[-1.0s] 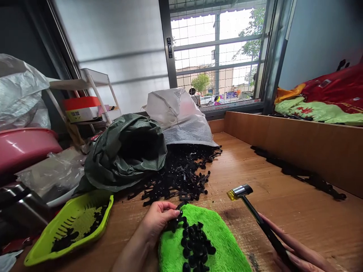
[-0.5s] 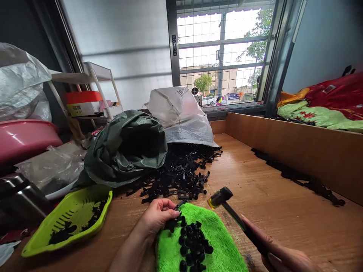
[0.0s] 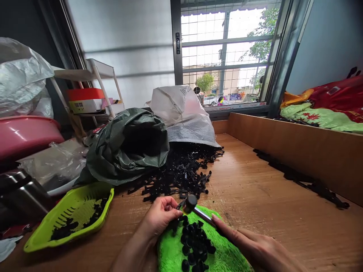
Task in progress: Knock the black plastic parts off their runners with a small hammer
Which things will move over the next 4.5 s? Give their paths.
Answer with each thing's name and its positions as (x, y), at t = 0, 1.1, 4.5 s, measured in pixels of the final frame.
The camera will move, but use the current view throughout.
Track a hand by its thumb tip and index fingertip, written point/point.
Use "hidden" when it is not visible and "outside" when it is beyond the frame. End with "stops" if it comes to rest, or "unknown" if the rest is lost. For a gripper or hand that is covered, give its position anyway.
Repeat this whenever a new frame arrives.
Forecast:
small hammer with yellow tip: hidden (200, 211) (196, 223)
black plastic runner with parts: (179, 212) (180, 209) (173, 236)
left hand: (184, 213)/(178, 211) (185, 214)/(177, 207) (174, 233)/(170, 254)

